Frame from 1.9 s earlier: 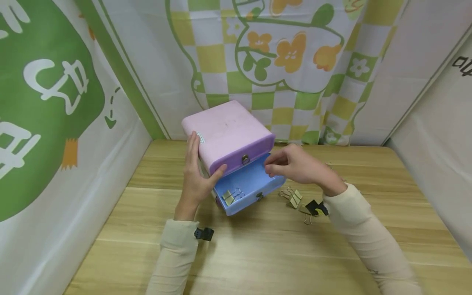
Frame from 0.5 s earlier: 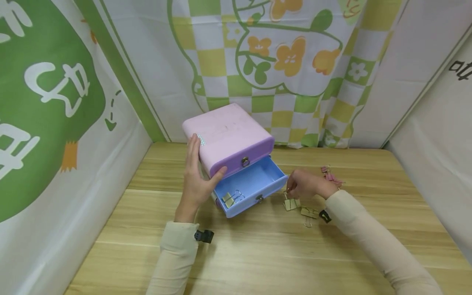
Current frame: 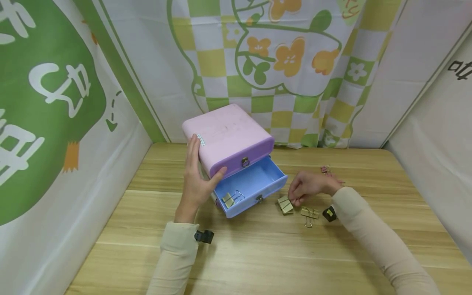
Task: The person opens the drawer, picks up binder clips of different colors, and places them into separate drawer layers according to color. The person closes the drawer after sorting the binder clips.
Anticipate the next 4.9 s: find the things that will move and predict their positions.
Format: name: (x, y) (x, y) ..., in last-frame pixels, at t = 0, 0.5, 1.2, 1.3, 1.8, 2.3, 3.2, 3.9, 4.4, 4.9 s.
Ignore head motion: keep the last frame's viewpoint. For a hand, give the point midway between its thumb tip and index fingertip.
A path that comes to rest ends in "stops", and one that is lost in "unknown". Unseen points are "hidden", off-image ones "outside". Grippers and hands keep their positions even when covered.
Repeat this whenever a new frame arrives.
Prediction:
yellow binder clip: (285, 205) (289, 189) (287, 157) (284, 156) (261, 174) (244, 189) (235, 197) stops
right hand: (284, 198) (287, 184) (287, 153) (283, 153) (261, 166) (243, 181) (235, 189) (256, 171) (276, 180) (291, 198)

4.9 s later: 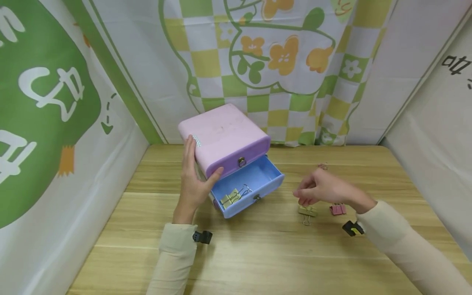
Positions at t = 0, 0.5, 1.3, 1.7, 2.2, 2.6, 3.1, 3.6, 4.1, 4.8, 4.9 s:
yellow binder clip: (307, 211) (308, 211) (298, 220) (291, 214) (291, 194) (287, 180) (263, 168) (252, 182) (243, 190) stops
right hand: (288, 196) (305, 208) (294, 213) (290, 207) (291, 189) (286, 174) (263, 163) (249, 174) (242, 182) (243, 183) (245, 180)

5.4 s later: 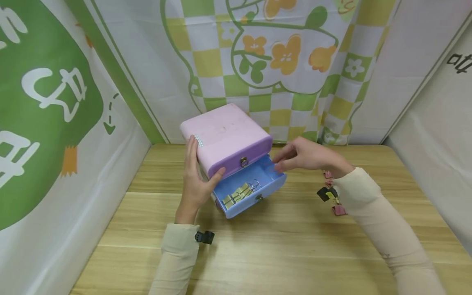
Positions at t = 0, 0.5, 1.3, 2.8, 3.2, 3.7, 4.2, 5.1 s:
yellow binder clip: (341, 197) (341, 197) (341, 197) (314, 191) (304, 175) (287, 164) (266, 170) (252, 186)
right hand: (268, 166) (299, 165) (340, 179) (312, 186) (302, 171) (286, 159) (266, 164) (249, 180)

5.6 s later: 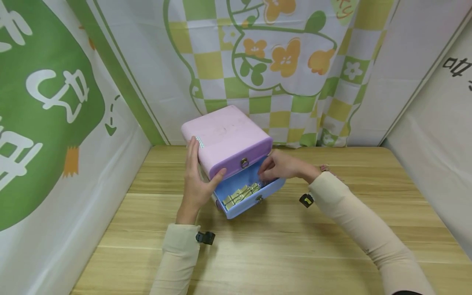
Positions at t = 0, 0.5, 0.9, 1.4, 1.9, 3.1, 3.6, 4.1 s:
blue drawer: (249, 190) (249, 190) (249, 190) (249, 190) (250, 190) (243, 177) stops
right hand: (253, 177) (270, 160) (275, 187) (257, 212) (248, 204) (234, 186) (233, 185) (240, 189)

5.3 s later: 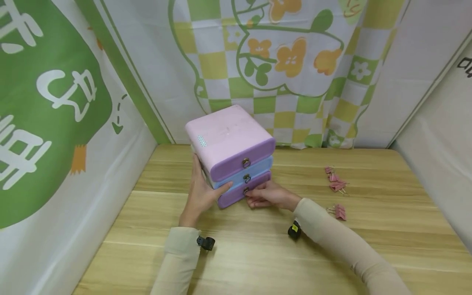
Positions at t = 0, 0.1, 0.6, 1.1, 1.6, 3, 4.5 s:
purple drawer: (245, 192) (245, 192) (245, 192) (249, 200) (253, 206) stops
pink binder clip: (340, 212) (340, 212) (340, 212) (340, 212) (340, 212) (340, 212) (277, 181)
right hand: (241, 195) (241, 196) (243, 195) (250, 205) (257, 218) (322, 204) (276, 175)

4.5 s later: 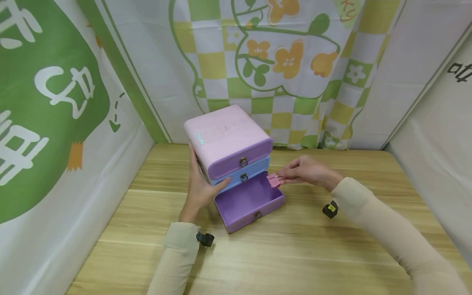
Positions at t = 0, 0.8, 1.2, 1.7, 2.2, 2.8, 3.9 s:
pink binder clip: (274, 180) (233, 209) (230, 216) stops
pink binder clip: (332, 186) (332, 186) (332, 186) (332, 186) (332, 186) (332, 186) (321, 183)
right hand: (273, 174) (233, 197) (231, 207) (244, 187) (294, 165) (334, 182) (317, 181)

